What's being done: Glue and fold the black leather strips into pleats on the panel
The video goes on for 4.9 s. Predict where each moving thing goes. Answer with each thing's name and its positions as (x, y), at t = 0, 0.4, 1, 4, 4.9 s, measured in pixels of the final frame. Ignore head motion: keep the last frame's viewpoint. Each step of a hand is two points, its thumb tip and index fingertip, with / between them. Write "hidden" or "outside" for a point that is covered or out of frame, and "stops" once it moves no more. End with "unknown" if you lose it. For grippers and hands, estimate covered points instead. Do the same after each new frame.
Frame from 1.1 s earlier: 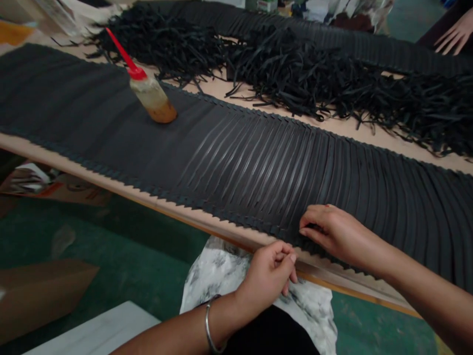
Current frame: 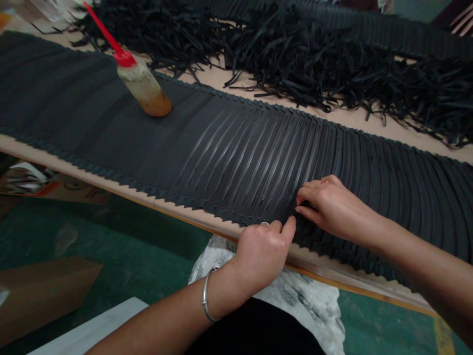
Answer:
thin black leather strip: (300, 207) (313, 166) (309, 164) hidden hidden
thin black leather strip: hidden hidden hidden (378, 148) (355, 224)
right hand: (299, 208)/(303, 209) (316, 161)/(318, 160) (311, 160)/(313, 160) (405, 149)/(401, 154) (415, 169)/(397, 166)

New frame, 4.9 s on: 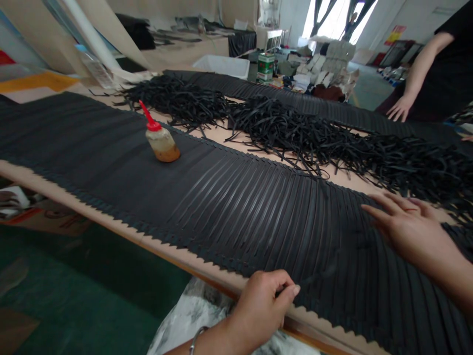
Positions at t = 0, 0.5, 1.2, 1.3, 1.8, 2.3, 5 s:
thin black leather strip: (325, 271) (283, 284) (272, 248) (272, 248) (282, 223) (285, 201) hidden
left hand: (298, 288)/(294, 305) (273, 294)/(280, 305) (254, 300)/(265, 291) (253, 295)/(265, 278) (249, 283)/(265, 259) (245, 283)/(263, 260) (251, 266)/(263, 253)
right hand: (369, 221)/(357, 217) (282, 280)/(283, 286) (273, 243)/(275, 244) (273, 243)/(274, 244) (282, 220)/(284, 222) (286, 197)/(289, 198) (329, 177)/(332, 180)

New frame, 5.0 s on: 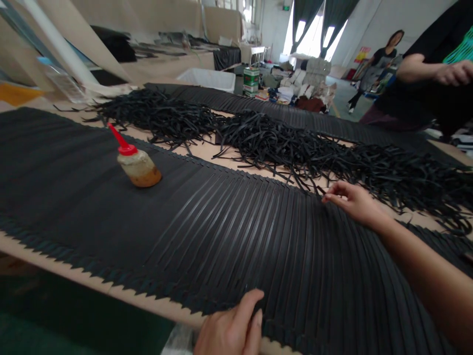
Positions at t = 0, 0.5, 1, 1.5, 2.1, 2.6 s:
thin black leather strip: (322, 197) (314, 307) (275, 336) (261, 290) (263, 281) (275, 228)
left hand: (251, 315)/(264, 295) (283, 324)/(283, 352) (269, 343)/outside outside (238, 338)/(254, 300) (232, 338)/(252, 301)
right hand: (327, 196)/(329, 198) (329, 303)/(326, 310) outside (263, 287)/(265, 289) (262, 282)/(265, 284) (277, 222)/(281, 222)

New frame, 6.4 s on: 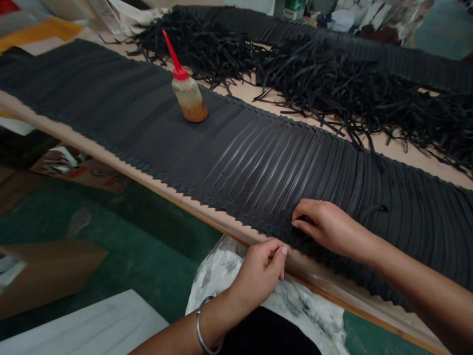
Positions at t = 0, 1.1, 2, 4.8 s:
thin black leather strip: (303, 221) (301, 201) (310, 171) hidden
left hand: (287, 247)/(289, 264) (271, 243)/(284, 224) (268, 242)/(284, 223) unknown
right hand: (295, 224)/(296, 227) (302, 199)/(304, 200) (313, 168)/(315, 169) (392, 218)/(387, 220)

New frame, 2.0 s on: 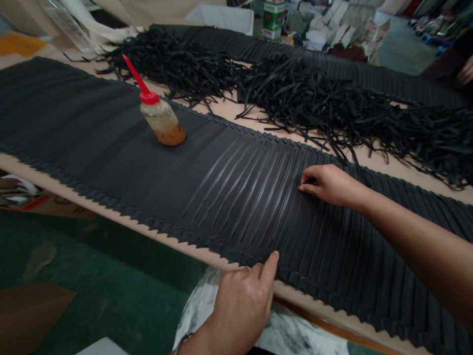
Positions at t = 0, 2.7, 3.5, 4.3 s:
thin black leather strip: hidden (375, 182) (287, 258) (276, 238)
right hand: (303, 189)/(304, 189) (388, 242)/(383, 244) (282, 259)/(285, 261) (276, 237)/(280, 239)

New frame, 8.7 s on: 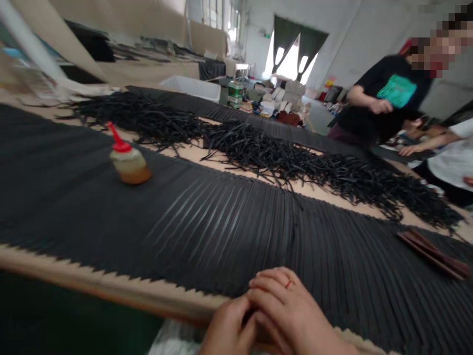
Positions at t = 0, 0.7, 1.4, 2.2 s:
thin black leather strip: hidden (223, 269) (223, 263) (236, 216)
right hand: (258, 323)/(250, 313) (224, 268)/(226, 272) (223, 263)/(225, 265) (240, 214)/(242, 213)

